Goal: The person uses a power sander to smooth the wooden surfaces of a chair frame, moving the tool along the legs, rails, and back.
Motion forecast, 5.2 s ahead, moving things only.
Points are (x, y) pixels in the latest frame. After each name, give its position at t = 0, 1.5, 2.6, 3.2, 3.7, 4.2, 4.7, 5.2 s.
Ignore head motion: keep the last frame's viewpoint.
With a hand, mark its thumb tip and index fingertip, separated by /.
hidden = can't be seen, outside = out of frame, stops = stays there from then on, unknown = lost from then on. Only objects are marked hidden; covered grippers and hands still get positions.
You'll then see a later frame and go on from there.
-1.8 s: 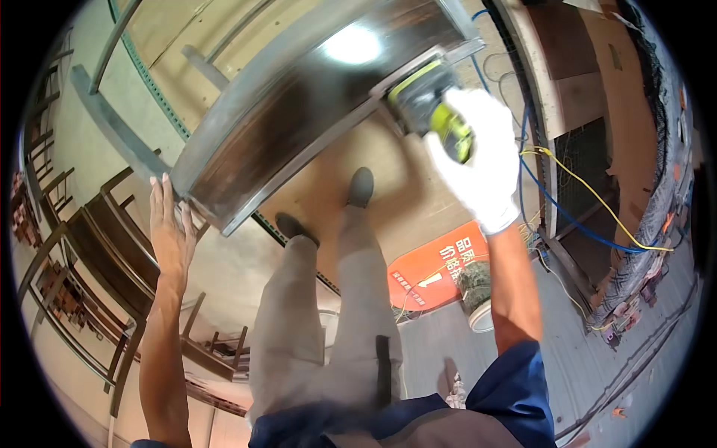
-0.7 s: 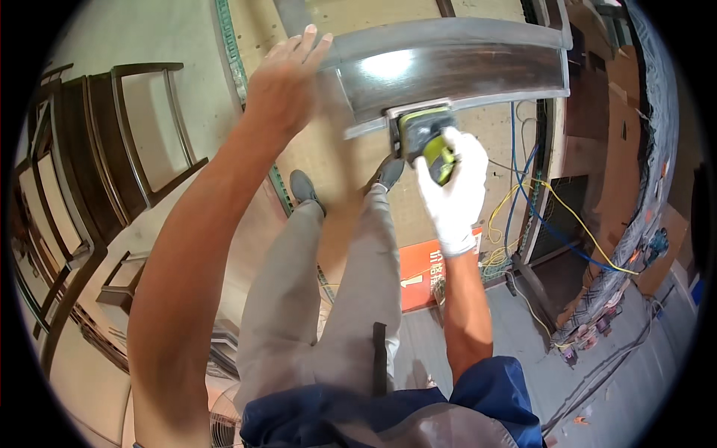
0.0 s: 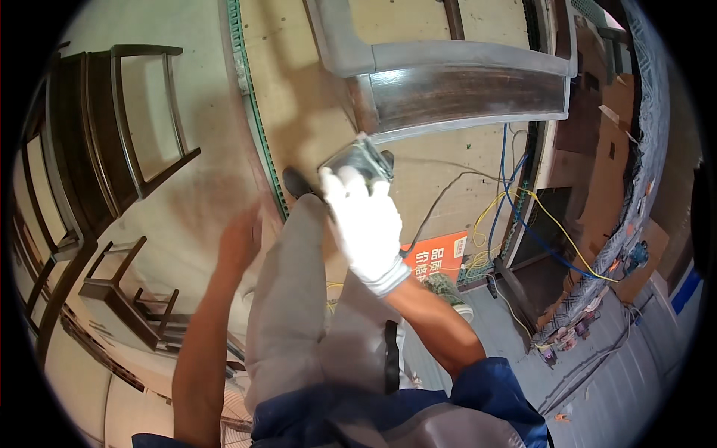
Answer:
green and black power sander: (358, 170) (392, 110) (405, 123) (427, 154) (427, 100) (408, 115) (403, 116) (402, 124)
left hand: (256, 220)/(257, 200) (419, 136)/(382, 106) (428, 153)/(395, 120) (435, 183)/(415, 134) (413, 179)/(372, 147) (398, 179)/(369, 139) (387, 179)/(366, 141) (381, 181)/(365, 141)
right hand: (341, 202)/(329, 172) (424, 146)/(365, 125) (429, 159)/(372, 141) (455, 179)/(420, 118) (444, 123)/(431, 71) (437, 127)/(399, 87) (435, 130)/(394, 92) (436, 138)/(391, 100)

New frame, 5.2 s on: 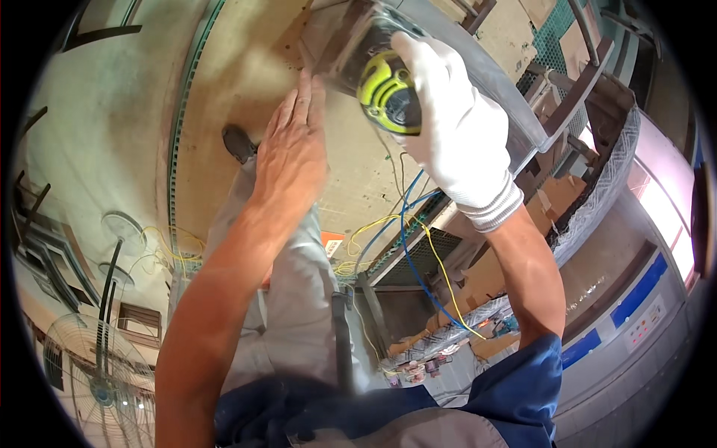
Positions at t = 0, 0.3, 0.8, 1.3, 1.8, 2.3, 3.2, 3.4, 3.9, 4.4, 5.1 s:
green and black power sander: (384, 76) (403, 78) (395, 76) (371, 59) (346, 41) (322, 51) (350, 61) (353, 56) (325, 49) (309, 67) (348, 69)
left hand: (301, 136)/(313, 82) (300, 138)/(313, 83) (301, 137)/(313, 82) (309, 137)/(317, 84) (329, 132)/(333, 86) (339, 137)/(347, 90) (378, 120)/(326, 40) (383, 116)/(329, 32) (340, 96)/(311, 49) (329, 103)/(291, 61) (359, 119)/(305, 53)
right hand: (405, 116)/(400, 39) (411, 118)/(425, 43) (405, 116)/(418, 37) (380, 104)/(388, 12) (383, 52)/outside (360, 39)/outside (375, 89)/(314, 19) (379, 83)/(319, 20) (336, 51)/(293, 11) (310, 63)/(276, 18) (369, 90)/(319, 34)

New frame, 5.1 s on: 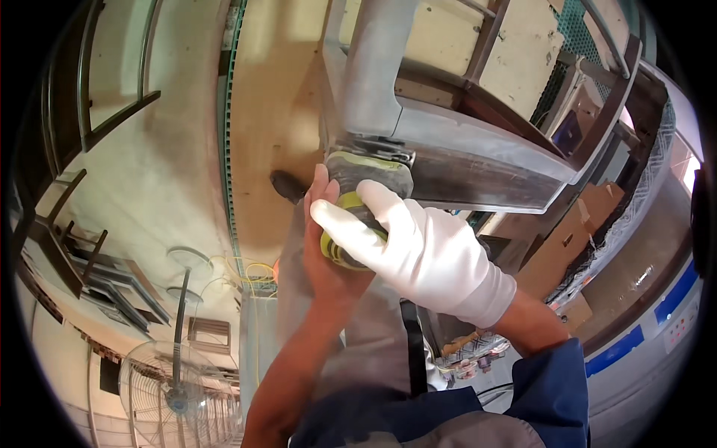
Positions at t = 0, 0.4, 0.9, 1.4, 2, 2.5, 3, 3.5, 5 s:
green and black power sander: (362, 204) (367, 255) (423, 219) (414, 197) (413, 200) (405, 214) (457, 216) (421, 208) (416, 213)
left hand: (381, 230)/(324, 180) (378, 276)/(351, 233) (371, 255)/(408, 210) (358, 248)/(391, 183) (331, 214)/(369, 159) (393, 10)/outside (394, 15)/outside (403, 14)/(357, 11) (407, 15)/(366, 6)
right hand: (379, 235)/(327, 207) (371, 301)/(357, 251) (398, 233)/(455, 211) (385, 203)/(459, 185) (386, 208)/(462, 188) (371, 228)/(448, 204) (426, 213)/(495, 210) (385, 216)/(465, 205) (383, 218)/(468, 211)

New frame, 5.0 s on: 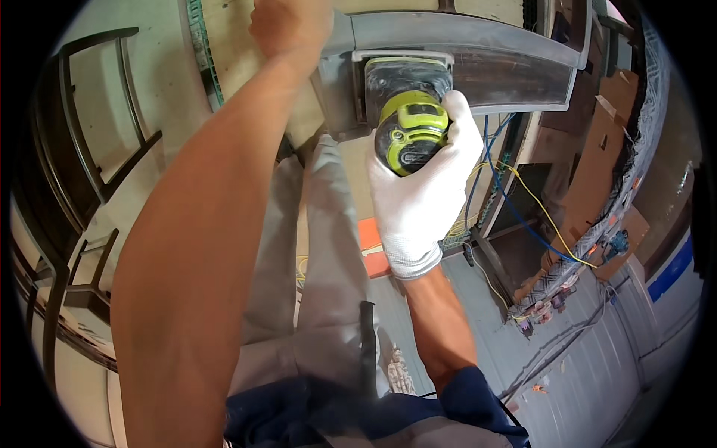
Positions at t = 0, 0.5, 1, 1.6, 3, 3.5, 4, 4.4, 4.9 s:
green and black power sander: (409, 115) (419, 117) (466, 104) (412, 134) (401, 114) (427, 107) (439, 107) (399, 106) (524, 95)
left hand: outside outside outside (415, 184)/(382, 114) (441, 136)/(378, 98) (456, 131)/(409, 83) (468, 123)/(421, 86) (370, 115)/(375, 82) (518, 104)/(494, 77)
right hand: (382, 139)/(461, 89) (390, 139)/(467, 96) (438, 122)/(507, 95) (446, 153)/(399, 115) (437, 138)/(377, 101) (460, 137)/(417, 98) (468, 133)/(434, 99) (421, 116)/(393, 92) (539, 107)/(527, 85)

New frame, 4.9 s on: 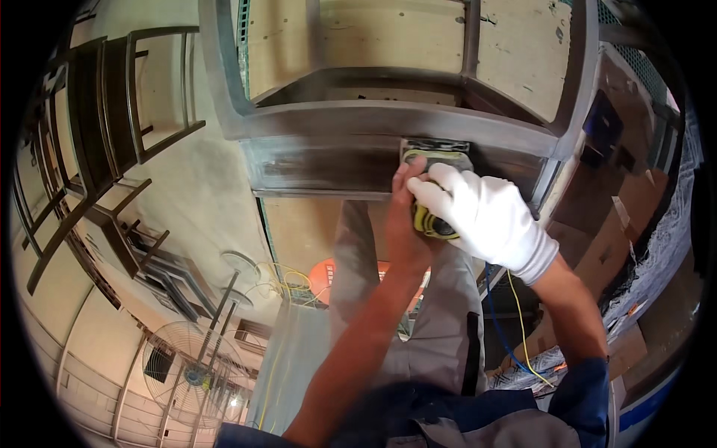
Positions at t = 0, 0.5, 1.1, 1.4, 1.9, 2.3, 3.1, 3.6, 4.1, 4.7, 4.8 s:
green and black power sander: (436, 188) (356, 182) (373, 178) (474, 187) (511, 194) (522, 196) (524, 197) (398, 178) (461, 184) (337, 168) (389, 172)
left hand: (429, 196)/(420, 163) (375, 207)/(326, 163) (339, 179)/(348, 155) (483, 207)/(460, 170) (520, 214)/(491, 177) (528, 220)/(512, 182) (529, 219)/(506, 176) (396, 210)/(365, 175) (444, 193)/(430, 162) (330, 203)/(303, 170) (385, 208)/(358, 160)
right hand: (449, 204)/(426, 178) (353, 201)/(335, 180) (372, 194)/(364, 172) (477, 207)/(471, 186) (519, 217)/(514, 190) (530, 216)/(529, 193) (531, 218)/(527, 189) (402, 201)/(395, 180) (462, 207)/(459, 190) (312, 190)/(316, 187) (375, 190)/(380, 189)

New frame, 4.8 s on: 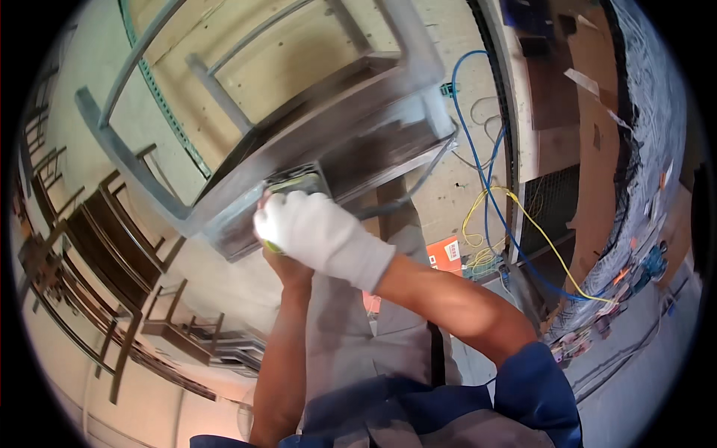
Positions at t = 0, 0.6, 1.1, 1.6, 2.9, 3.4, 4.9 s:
green and black power sander: (291, 204) (396, 160) (403, 159) (402, 152) (375, 159) (409, 158) (397, 161)
left hand: (315, 229)/(272, 206) (390, 184)/(385, 127) (405, 188)/(397, 126) (403, 182)/(392, 119) (371, 188)/(357, 145) (398, 178)/(407, 133) (383, 185)/(390, 133)
right hand: (276, 229)/(281, 225) (395, 174)/(413, 125) (392, 179)/(417, 128) (394, 174)/(420, 122) (382, 177)/(391, 132) (408, 177)/(420, 128) (406, 175)/(414, 127)

